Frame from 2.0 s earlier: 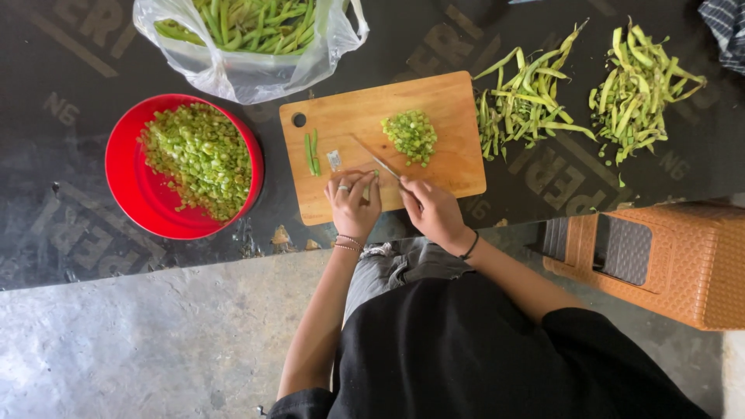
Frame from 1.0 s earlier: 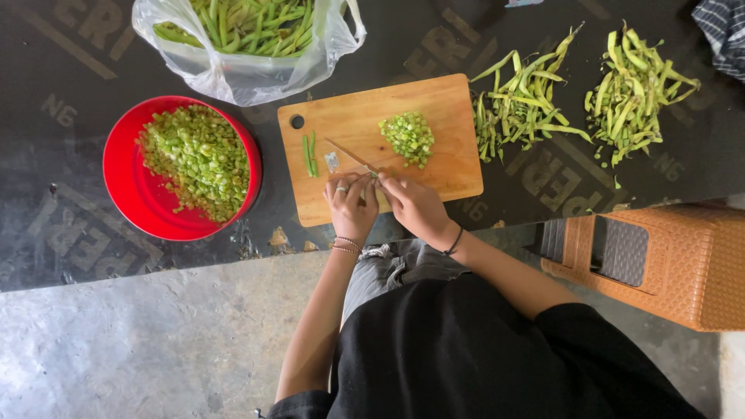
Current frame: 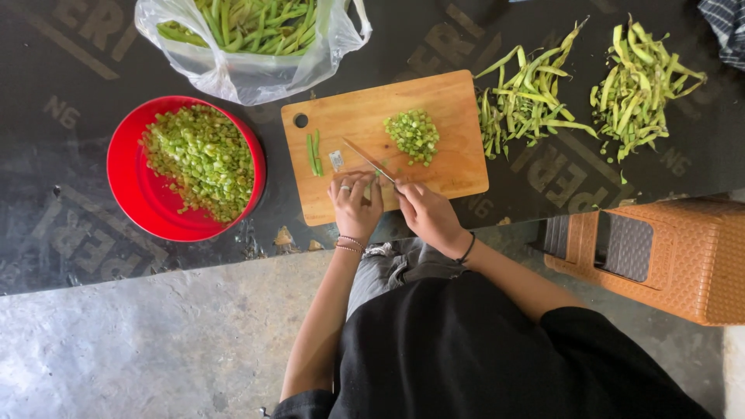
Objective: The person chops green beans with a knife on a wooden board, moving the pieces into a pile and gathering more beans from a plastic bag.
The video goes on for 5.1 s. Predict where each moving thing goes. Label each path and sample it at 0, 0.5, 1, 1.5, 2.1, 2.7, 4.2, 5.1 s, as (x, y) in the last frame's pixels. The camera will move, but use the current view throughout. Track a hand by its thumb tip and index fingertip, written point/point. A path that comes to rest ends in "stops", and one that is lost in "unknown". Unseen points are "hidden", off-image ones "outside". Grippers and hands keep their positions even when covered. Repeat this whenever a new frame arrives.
right hand: (400, 198)/(399, 183) (392, 195)/(386, 176) (399, 197)/(388, 180) (403, 197)/(401, 184) (400, 194)/(399, 180) (396, 195)/(391, 179) (392, 198)/(384, 180) (399, 199)/(397, 185)

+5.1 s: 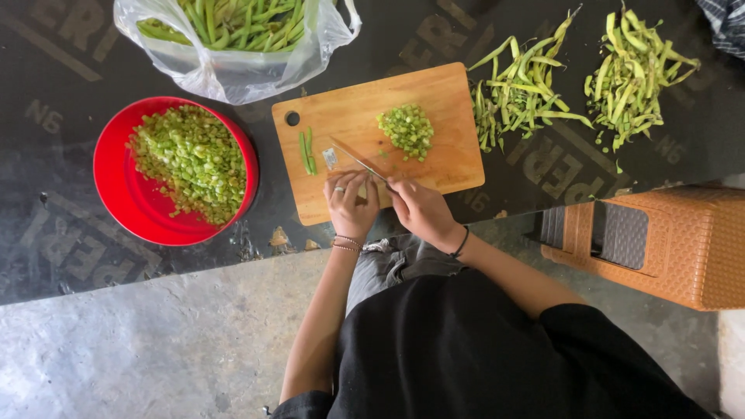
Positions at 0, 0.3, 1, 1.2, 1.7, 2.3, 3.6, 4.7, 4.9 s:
right hand: (393, 195)/(392, 181) (391, 194)/(386, 178) (395, 196)/(388, 181) (396, 189)/(394, 171) (392, 192)/(391, 182) (383, 193)/(376, 176) (386, 193)/(387, 181) stops

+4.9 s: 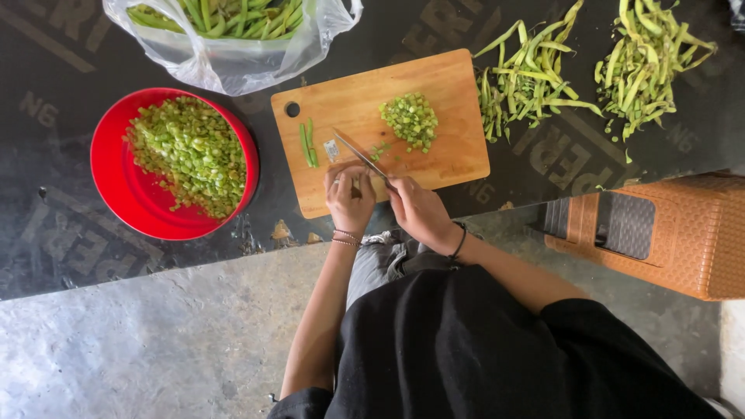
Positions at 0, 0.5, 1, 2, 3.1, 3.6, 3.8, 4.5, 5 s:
small kitchen knife: (368, 162) (364, 159) (374, 164) (385, 150) (385, 160) (398, 159) (405, 150) (375, 155) (361, 144)
green bean strips: (310, 139) (310, 139) (310, 139) (310, 139) (307, 137) (319, 126) (331, 134) (371, 162) (372, 161)
left hand: (363, 171)/(363, 174) (364, 170)/(358, 184) (360, 170)/(357, 177) (366, 161)/(365, 153) (314, 140)/(297, 127) (320, 135)/(314, 125) (346, 157)/(343, 148) (372, 167)/(372, 162) (371, 169)/(371, 164)
right hand: (389, 193)/(391, 179) (386, 193)/(384, 174) (397, 198)/(394, 182) (399, 183)/(406, 167) (406, 191)/(411, 175) (416, 187)/(422, 174) (420, 179)/(427, 165) (399, 185)/(398, 172) (381, 175)/(379, 156)

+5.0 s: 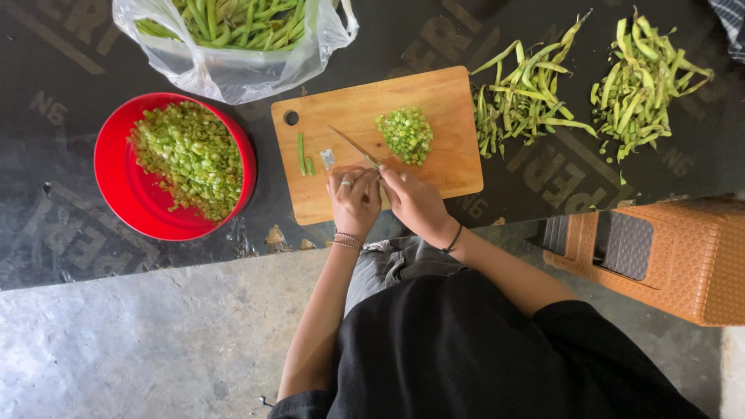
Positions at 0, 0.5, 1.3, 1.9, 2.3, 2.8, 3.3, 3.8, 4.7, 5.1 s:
small kitchen knife: (365, 154) (377, 165) (374, 162) (364, 155) (375, 163) (372, 163) (360, 157) (377, 167) (373, 157) (369, 162)
right hand: (385, 184)/(383, 166) (404, 195)/(395, 178) (398, 191)/(396, 179) (382, 186)/(382, 171) (398, 194)/(395, 179) (396, 190)/(395, 178) (381, 185)/(381, 174) (398, 198)/(400, 185) (390, 186)/(393, 174) (390, 192)/(392, 181)

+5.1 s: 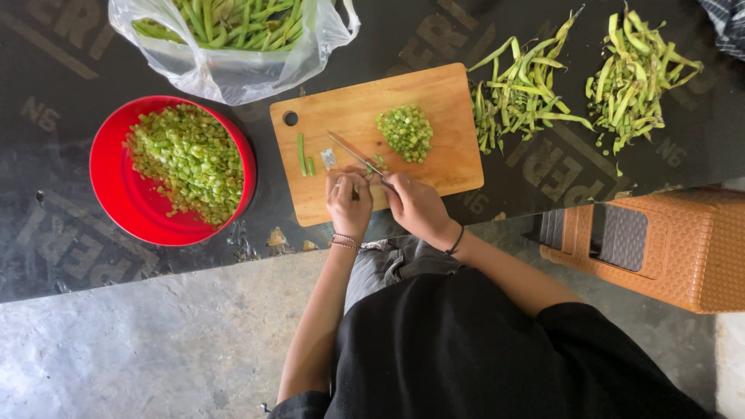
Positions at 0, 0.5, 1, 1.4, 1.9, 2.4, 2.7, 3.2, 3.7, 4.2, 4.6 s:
small kitchen knife: (364, 162) (357, 155) (369, 158) (363, 166) (357, 161) (366, 156) (361, 161) (357, 160) (355, 160) (387, 142) (366, 177)
right hand: (385, 191)/(387, 180) (376, 182)/(377, 170) (391, 190)/(391, 175) (389, 194)/(387, 181) (388, 199)/(380, 181) (386, 190)/(385, 175) (383, 191)/(384, 178) (384, 194)/(382, 180) (380, 195)/(376, 179) (399, 178)/(403, 166) (388, 205)/(388, 191)

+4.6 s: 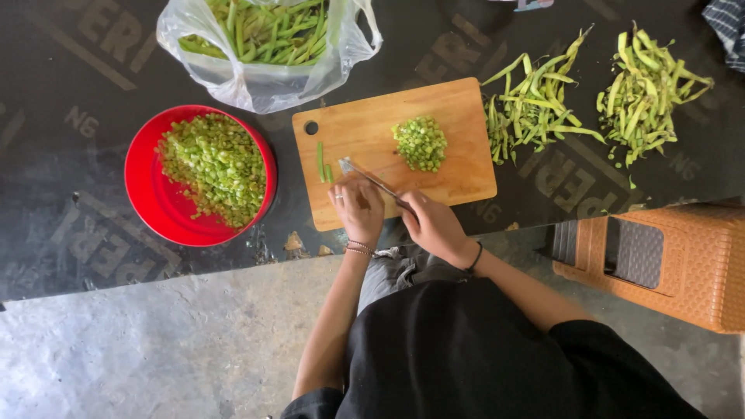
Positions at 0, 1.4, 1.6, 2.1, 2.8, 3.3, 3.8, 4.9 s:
small kitchen knife: (382, 185) (385, 175) (383, 176) (363, 164) (376, 175) (379, 171) (376, 173) (384, 181)
short green bean pieces: (328, 173) (379, 178) stops
right hand: (402, 212)/(402, 198) (406, 204)/(407, 192) (404, 205)/(405, 192) (382, 191)/(380, 175) (401, 205)/(397, 188) (399, 202)/(400, 187) (397, 201)/(399, 189) (403, 208)/(406, 195)

